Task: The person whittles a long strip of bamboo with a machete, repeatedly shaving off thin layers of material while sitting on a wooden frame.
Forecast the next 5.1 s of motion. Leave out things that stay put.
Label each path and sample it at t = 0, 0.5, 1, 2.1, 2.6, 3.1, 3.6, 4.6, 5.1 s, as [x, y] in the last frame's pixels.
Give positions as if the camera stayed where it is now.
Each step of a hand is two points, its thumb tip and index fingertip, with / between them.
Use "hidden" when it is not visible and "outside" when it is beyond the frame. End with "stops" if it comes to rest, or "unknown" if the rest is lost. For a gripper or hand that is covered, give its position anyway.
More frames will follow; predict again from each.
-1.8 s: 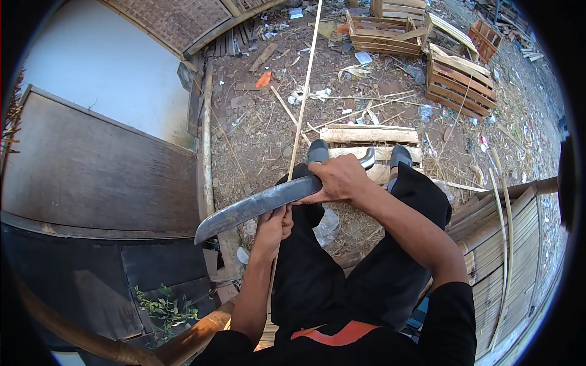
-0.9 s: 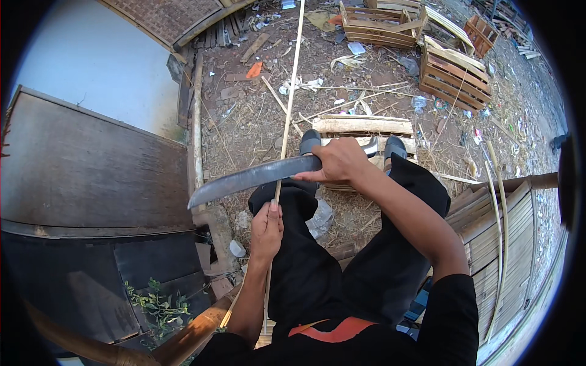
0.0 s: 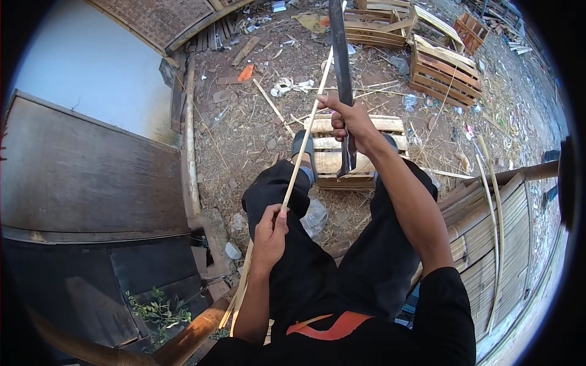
long steel machete: [343, 78] [322, 100] [318, 99] [332, 90] [285, 158] [289, 160] [331, 83] [285, 168] [280, 115]
long thin bamboo strip: [304, 142] [297, 154] [309, 131] [307, 146] [308, 138] [309, 138] [303, 146] [294, 139] [298, 150]
left hand: [283, 210]/[287, 211] [288, 202]/[293, 210] [299, 175]/[301, 191] [296, 175]/[305, 180] [303, 168]/[306, 177] [301, 175]/[308, 176] [295, 183]/[300, 193] [285, 184]/[292, 195] [162, 259]/[126, 215]
right hand: [322, 99]/[329, 112] [299, 132]/[310, 136] [305, 139]/[317, 145] [329, 106]/[333, 129] [303, 171]/[327, 160] [308, 172]/[332, 158] [349, 107]/[369, 121] [297, 179]/[321, 156] [289, 159]/[304, 161]

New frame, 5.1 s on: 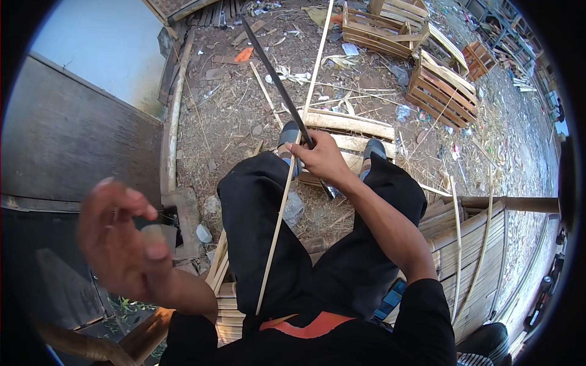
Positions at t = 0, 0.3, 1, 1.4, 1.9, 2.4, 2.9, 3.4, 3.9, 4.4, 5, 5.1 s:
long steel machete: [287, 101] [283, 113] [279, 114] [291, 104] [250, 128] [258, 118] [284, 78] [296, 77] [285, 97] [264, 149] [283, 93] [277, 92]
long thin bamboo strip: [299, 139] [301, 144] [292, 152] [291, 156] [275, 141] [265, 143] [239, 141] [264, 192] [245, 170] [273, 166] [278, 150] [277, 154]
right hand: [288, 147]/[302, 152] [292, 153]/[304, 155] [286, 153]/[295, 156] [285, 144]/[296, 153] [283, 151]/[298, 148] [286, 136]/[307, 133] [289, 102]/[310, 113] [304, 108]/[314, 116] [306, 122]/[312, 121] [286, 156]/[297, 144] [277, 130]/[287, 136] [277, 130]/[289, 138]

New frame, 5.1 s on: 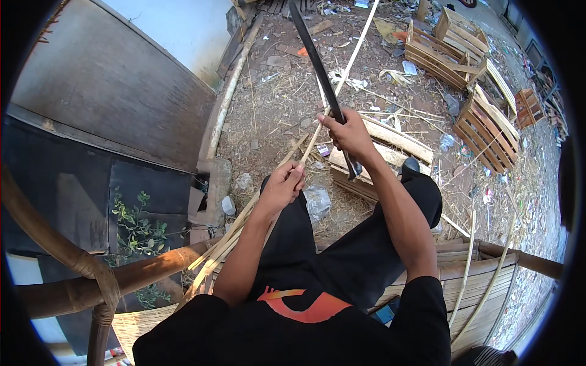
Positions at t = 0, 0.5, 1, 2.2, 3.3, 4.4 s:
long steel machete: [325, 84] [278, 153] [289, 126] [301, 117] [324, 96] [315, 94]
long thin bamboo strip: [314, 139] [302, 137] [281, 139] [294, 156] [289, 163] [297, 158]
left hand: [301, 167]/[306, 172] [293, 164]/[298, 163] [271, 178]/[267, 166] [269, 204]/[269, 193] [264, 215]/[264, 204] [289, 176]/[295, 185]
right hand: [319, 117]/[328, 128] [295, 162]/[320, 151] [303, 138]/[325, 137] [304, 133]/[331, 135] [327, 109]/[352, 125] [309, 116]/[319, 132]

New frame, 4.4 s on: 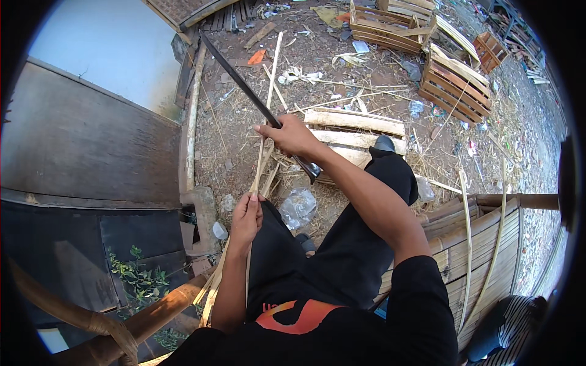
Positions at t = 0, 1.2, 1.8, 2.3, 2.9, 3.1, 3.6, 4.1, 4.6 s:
long steel machete: [259, 105] [259, 118] [245, 151] [251, 155] [258, 130] [246, 173] [259, 137] [249, 120] [271, 105]
long thin bamboo strip: [258, 174] [238, 193] [243, 187] [237, 188] [236, 193] [245, 197] [240, 197] [246, 183] [242, 195]
left hand: [255, 194]/[265, 200] [233, 213]/[233, 210] [236, 215]/[237, 211] [232, 217]/[232, 214] [231, 226]/[232, 222] [237, 225]/[238, 222] [235, 228]/[236, 226] [242, 213]/[252, 214] [236, 226]/[237, 223]
right hand: [259, 130]/[274, 142] [265, 138]/[298, 137] [259, 165]/[286, 152] [262, 155]/[294, 147] [264, 145]/[297, 141] [257, 168]/[291, 156] [269, 143]/[299, 136] [261, 133]/[290, 142] [274, 121]/[305, 125]

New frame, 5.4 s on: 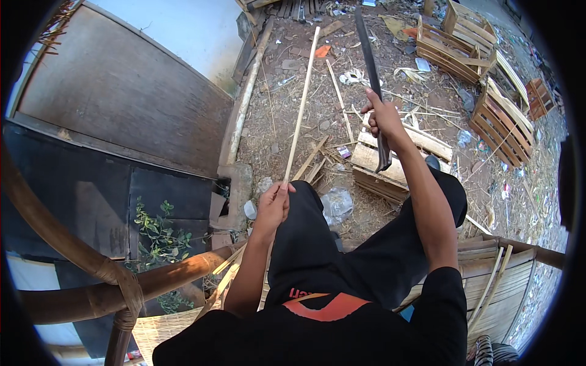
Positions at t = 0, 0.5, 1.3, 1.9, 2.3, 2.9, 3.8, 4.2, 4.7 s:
long steel machete: [375, 84] [287, 174] [289, 173] [348, 103] [352, 137] [387, 164] [396, 177] stops
long thin bamboo strip: [289, 165] [309, 150] [302, 154] [305, 194] [325, 199] [330, 203] [329, 205] [327, 207] [338, 199]
left hand: [284, 184]/[293, 193] [304, 174]/[309, 181] [295, 178]/[298, 190] [295, 214]/[294, 222] [315, 216]/[310, 218] [306, 229]/[303, 228] [313, 233]/[310, 233] [312, 232]/[309, 234] [317, 230]/[314, 233]
right hand: [366, 91]/[366, 114] [311, 181]/[335, 162] [308, 177]/[331, 162] [340, 116]/[352, 122] [361, 146]/[361, 140] [391, 174]/[394, 170] [396, 179]/[397, 175] [387, 179]/[387, 175] [389, 179]/[390, 176]

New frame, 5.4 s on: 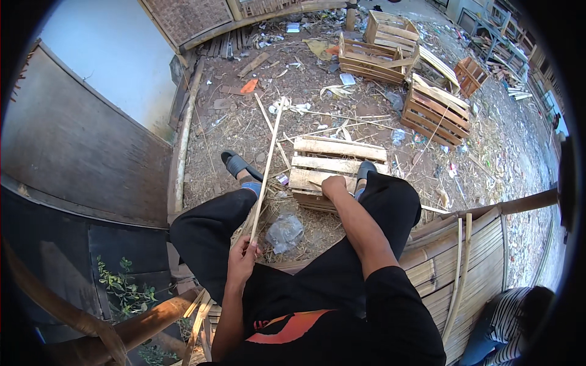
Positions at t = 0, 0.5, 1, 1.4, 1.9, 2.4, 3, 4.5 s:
long steel machete: [328, 188] [329, 189] [326, 190] [327, 190] [329, 192] [326, 191] [328, 190] [331, 124]
long thin bamboo strip: [261, 197] [267, 198] [258, 196] [249, 194] [242, 199] [240, 204] [246, 199] [240, 153]
right hand: [329, 191]/[330, 189] [328, 196]/[329, 193] [326, 199]/[327, 194] [326, 202]/[328, 196] [331, 199]/[331, 194] [330, 201]/[330, 195] [330, 202]/[330, 196] [351, 148]/[353, 138]

